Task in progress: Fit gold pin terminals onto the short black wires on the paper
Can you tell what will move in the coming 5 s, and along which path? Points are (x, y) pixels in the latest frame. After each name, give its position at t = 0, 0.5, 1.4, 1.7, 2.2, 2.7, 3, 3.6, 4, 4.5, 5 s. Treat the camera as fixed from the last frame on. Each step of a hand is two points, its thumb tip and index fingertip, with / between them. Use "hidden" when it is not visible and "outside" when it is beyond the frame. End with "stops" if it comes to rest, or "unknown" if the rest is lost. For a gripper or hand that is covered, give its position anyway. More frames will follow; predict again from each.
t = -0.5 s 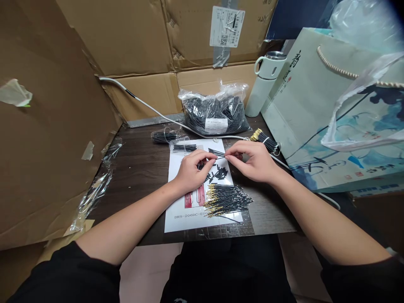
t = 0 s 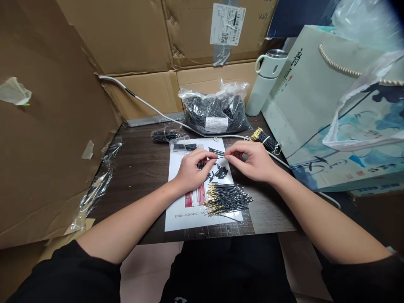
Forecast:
short black wire with gold pin: hidden hidden hidden hidden hidden hidden hidden hidden (227, 177) (231, 158) (231, 157)
left hand: (215, 160)/(218, 159) (215, 160)/(218, 158) (216, 160)/(218, 159) (211, 160)/(212, 153) (211, 163)/(212, 164) (212, 165)/(214, 166) (213, 165)/(214, 167) (212, 160)/(212, 162) (209, 157)/(211, 158) stops
right hand: (227, 157)/(226, 159) (226, 157)/(225, 160) (227, 157)/(226, 159) (228, 154)/(227, 157) (222, 156)/(220, 158) (221, 156)/(223, 157) (225, 168)/(228, 169) (231, 187)/(234, 189) (233, 179)/(236, 183) (234, 162)/(235, 164) (235, 161)/(235, 163)

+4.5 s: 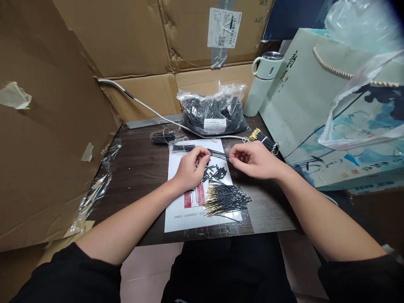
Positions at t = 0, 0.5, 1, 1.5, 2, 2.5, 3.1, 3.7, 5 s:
handful of small black sleeves: (198, 162) (198, 163) (199, 164) (199, 164) (199, 163) (200, 163) (200, 164) (203, 168) (204, 169)
short black wire with gold pin: (230, 158) (229, 158) (226, 157) (226, 156) (226, 156) (226, 156) (225, 155) (221, 156) hidden
left hand: (209, 156)/(210, 157) (210, 157)/(210, 157) (212, 159)/(212, 159) (212, 159)/(212, 158) (213, 159)/(213, 159) (213, 160)/(213, 158) (213, 160)/(212, 159) (211, 164)/(210, 166) (211, 167)/(213, 169)
right hand: (233, 162)/(234, 164) (234, 161)/(234, 164) (227, 157)/(228, 162) (228, 157)/(229, 161) (229, 156)/(231, 160) (229, 156)/(230, 160) (229, 156)/(229, 160) (225, 157)/(225, 159) (223, 155)/(225, 155)

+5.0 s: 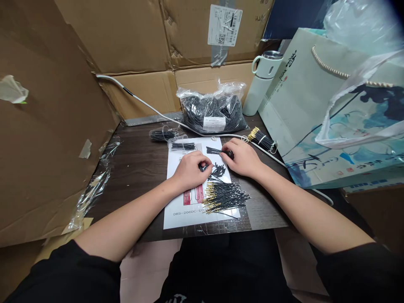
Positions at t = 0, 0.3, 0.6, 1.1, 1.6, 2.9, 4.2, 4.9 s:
short black wire with gold pin: hidden hidden hidden hidden (220, 181) (224, 157) (222, 155) (222, 155)
left hand: (210, 165)/(212, 167) (209, 166)/(212, 168) (208, 167)/(211, 168) (209, 163)/(210, 165) (209, 159)/(212, 158) (211, 158)/(210, 156) (213, 159)/(215, 158) (212, 158)/(212, 156)
right hand: (222, 154)/(224, 153) (222, 154)/(223, 154) (226, 152)/(222, 135) (228, 167)/(223, 168) (225, 180)/(229, 184) (228, 160)/(227, 162) (225, 154)/(224, 157) (225, 154)/(223, 157)

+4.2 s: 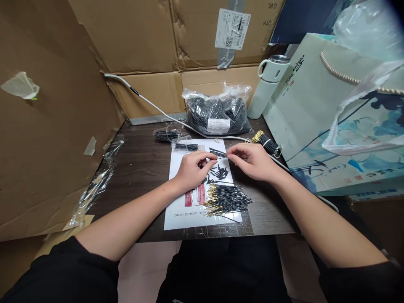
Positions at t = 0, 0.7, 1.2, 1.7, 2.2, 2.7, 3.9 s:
left hand: (216, 161)/(218, 160) (215, 160)/(216, 158) (216, 160)/(216, 157) (216, 160)/(216, 158) (216, 159)/(217, 159) (213, 160)/(214, 162) (213, 166)/(215, 170)
right hand: (228, 156)/(228, 159) (228, 156)/(227, 159) (229, 156)/(228, 159) (230, 155)/(229, 157) (229, 155)/(228, 158) (235, 150)/(234, 153) (232, 154)/(233, 157)

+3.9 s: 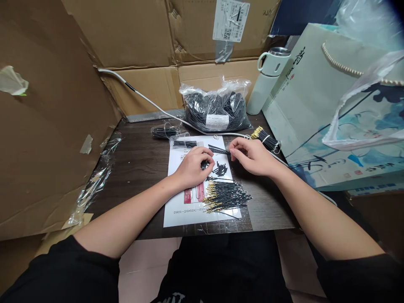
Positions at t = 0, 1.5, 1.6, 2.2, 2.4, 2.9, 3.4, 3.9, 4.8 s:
handful of small black sleeves: (205, 165) (197, 159) (197, 159) (198, 160) (199, 161) (200, 161) (201, 162) (201, 162) (203, 165)
left hand: (212, 163)/(213, 167) (212, 153)/(213, 152) (212, 152)/(213, 152) (212, 154)/(214, 153) (213, 155)/(215, 155) (214, 156)/(217, 157) (216, 158)/(216, 154) (216, 157)/(216, 155) (209, 162)/(209, 164)
right hand: (231, 151)/(232, 154) (231, 148)/(231, 152) (231, 148)/(231, 152) (230, 150)/(230, 155) (230, 151)/(230, 156) (228, 151)/(228, 157) (226, 152)/(227, 157) (227, 152)/(227, 157) (222, 154)/(222, 156)

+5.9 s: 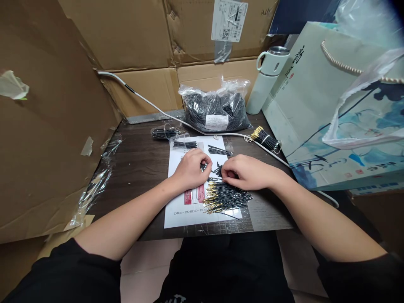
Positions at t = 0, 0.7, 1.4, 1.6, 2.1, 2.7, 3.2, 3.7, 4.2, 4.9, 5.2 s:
short black wire with gold pin: hidden (222, 174) (226, 153) stops
left hand: (209, 163)/(209, 166) (209, 161)/(209, 165) (215, 154)/(213, 151) (216, 154)/(214, 152) (215, 157)/(214, 152) (216, 158)/(214, 155) stops
right hand: (228, 179)/(231, 183) (225, 177)/(229, 180) (231, 154)/(228, 155) (232, 152)/(229, 154) (232, 154)/(228, 155) (232, 155)/(227, 157) (230, 153)/(227, 156) (230, 154)/(226, 156) (230, 153)/(226, 155) (229, 152)/(227, 155) (229, 151)/(230, 155)

